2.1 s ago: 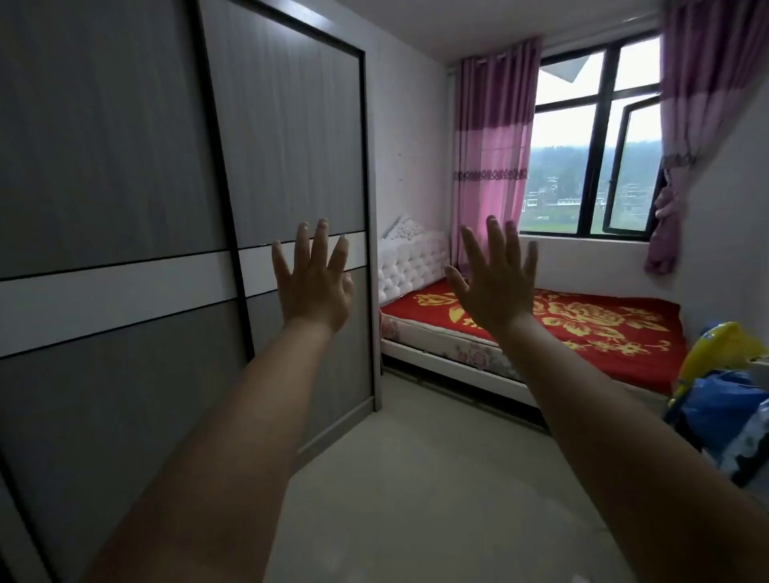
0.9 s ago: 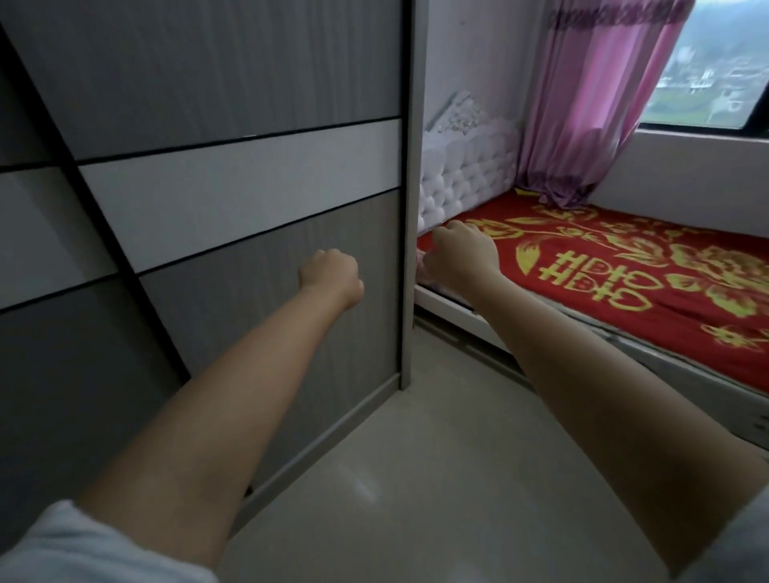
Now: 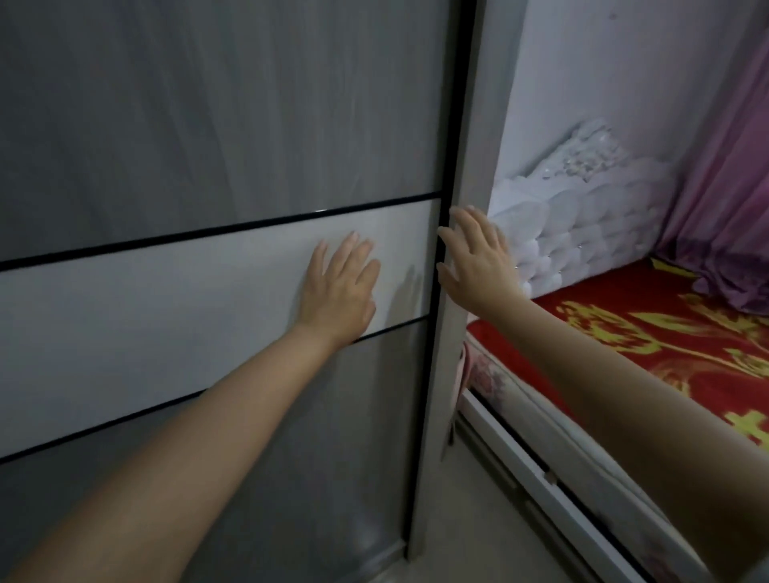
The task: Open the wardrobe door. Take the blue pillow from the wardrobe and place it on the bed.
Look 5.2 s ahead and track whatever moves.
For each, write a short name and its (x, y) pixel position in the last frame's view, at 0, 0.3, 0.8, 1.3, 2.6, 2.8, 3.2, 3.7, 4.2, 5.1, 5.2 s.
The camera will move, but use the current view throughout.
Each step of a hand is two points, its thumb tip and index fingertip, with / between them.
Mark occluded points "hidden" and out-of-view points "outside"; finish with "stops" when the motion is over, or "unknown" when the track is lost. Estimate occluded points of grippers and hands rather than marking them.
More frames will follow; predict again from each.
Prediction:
gray sliding wardrobe door with white stripe: (216, 310) (230, 312) (201, 313) (48, 348) outside outside outside outside outside outside outside
left hand: (346, 316)/(356, 284) (390, 247)/(388, 213) (353, 247)/(356, 202) (253, 281)/(236, 234) outside outside outside unknown
right hand: (445, 265)/(447, 232) (442, 241)/(444, 201) (452, 244)/(451, 203) (434, 244)/(435, 198) outside outside outside outside outside outside/(11, 488) (118, 523)/(137, 477)

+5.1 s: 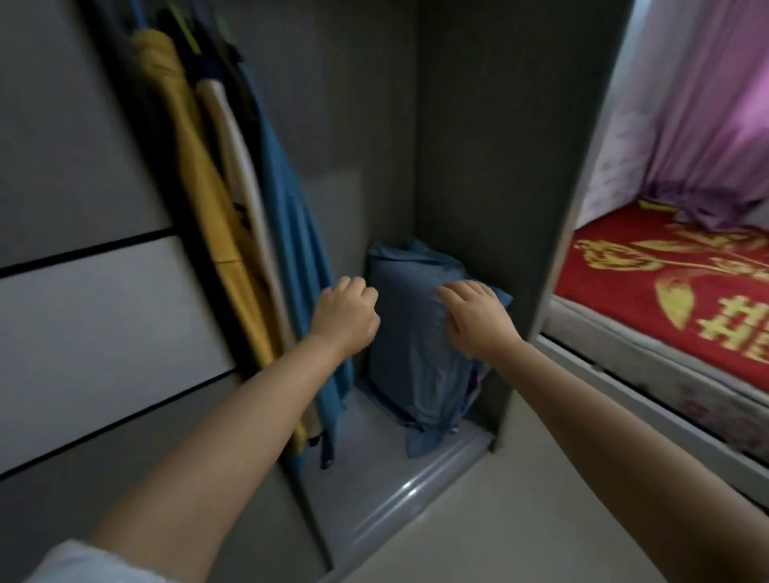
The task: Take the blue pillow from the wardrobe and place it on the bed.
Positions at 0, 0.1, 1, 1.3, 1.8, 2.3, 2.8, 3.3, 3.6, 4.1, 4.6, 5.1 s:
plain blue pillow: (417, 343) (417, 343) (430, 308) (425, 312) (433, 317) (500, 348) (701, 394) (758, 288) (758, 223) outside outside outside
left hand: (361, 321)/(354, 313) (401, 294)/(393, 289) (424, 271)/(421, 269) (415, 274)/(414, 262) (427, 293)/(426, 293) (487, 299)/(485, 298) (666, 305)/(666, 302) (745, 218)/(746, 220) outside outside outside outside/(768, 314)
right hand: (449, 316)/(438, 291) (490, 305)/(481, 290) (449, 282)/(454, 271) (443, 290)/(444, 289) (484, 314)/(474, 302) (574, 315)/(572, 309) outside outside outside outside outside outside

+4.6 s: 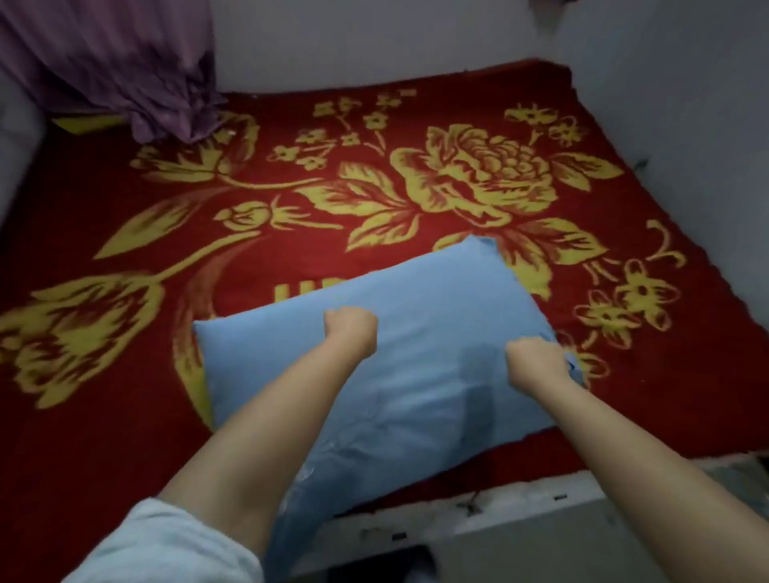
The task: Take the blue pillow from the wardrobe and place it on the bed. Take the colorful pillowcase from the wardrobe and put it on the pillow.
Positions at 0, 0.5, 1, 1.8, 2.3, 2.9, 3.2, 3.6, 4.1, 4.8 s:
plain blue pillow: (384, 379) (387, 364) (390, 364) (81, 415) (18, 408) outside outside outside outside outside
left hand: (361, 333)/(362, 331) (347, 406)/(312, 374) (340, 443)/(326, 424) outside outside outside outside outside outside unknown
right hand: (522, 361)/(515, 358) (406, 366)/(394, 325) (410, 355)/(414, 359) (98, 358)/(78, 369) (11, 415)/(70, 388) (31, 399)/(56, 413) (6, 431)/(33, 443) outside outside unknown

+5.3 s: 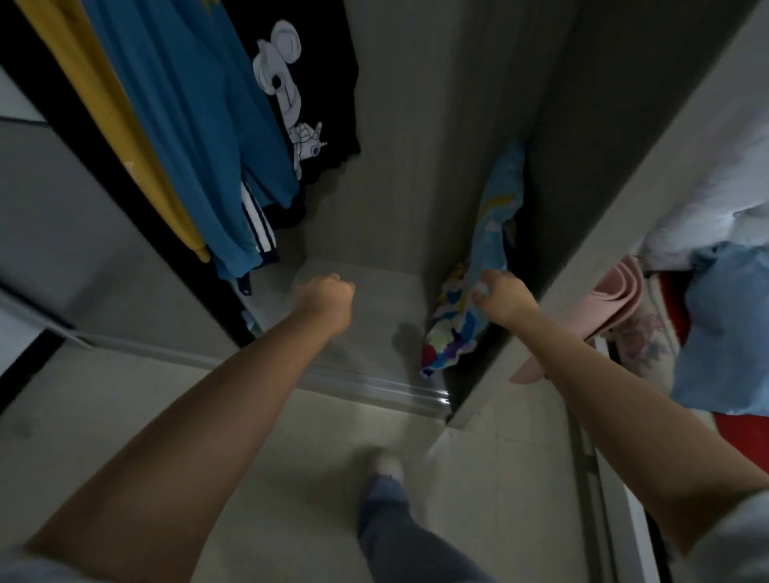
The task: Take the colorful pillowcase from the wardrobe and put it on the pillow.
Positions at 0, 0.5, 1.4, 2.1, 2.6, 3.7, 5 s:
colorful patterned pillowcase: (475, 276) (476, 268) (412, 281) (340, 298) (331, 351) outside outside
left hand: (335, 302)/(338, 297) (365, 219)/(369, 217) (392, 244)/(385, 244) (344, 225)/(335, 225) (353, 277)/(359, 285) outside outside
right hand: (475, 292)/(478, 282) (482, 258)/(503, 258) (394, 321)/(393, 329) (357, 336)/(358, 337) (381, 391)/(430, 380) unknown

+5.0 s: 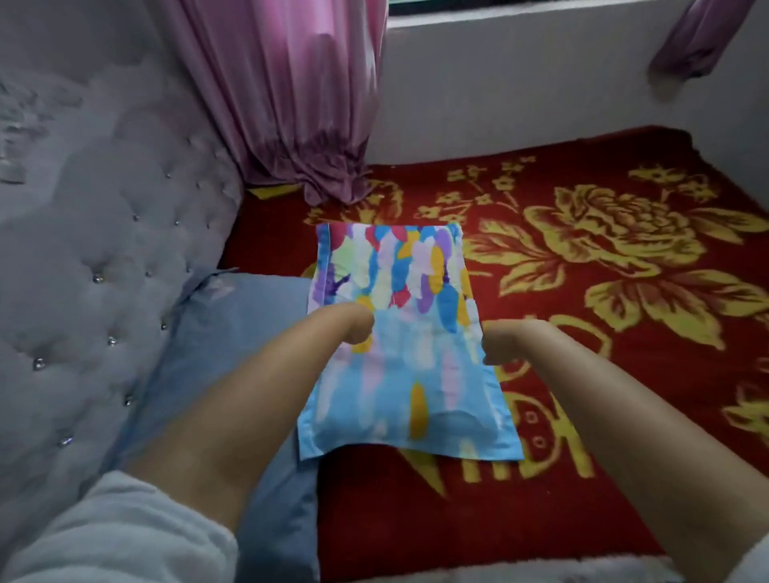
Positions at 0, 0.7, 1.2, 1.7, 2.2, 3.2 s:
colorful patterned pillowcase: (402, 337) (394, 339) (388, 346) (330, 328) (247, 226) (258, 249)
left hand: (360, 324)/(357, 326) (358, 369)/(321, 363) (328, 349)/(323, 356) (242, 291)/(241, 304) (133, 181)/(131, 190) (250, 345)/(240, 330)
right hand: (487, 362)/(503, 371) (452, 366)/(475, 365) (457, 349)/(462, 358) (401, 301)/(392, 313) (306, 196)/(297, 209) (289, 347)/(287, 332)

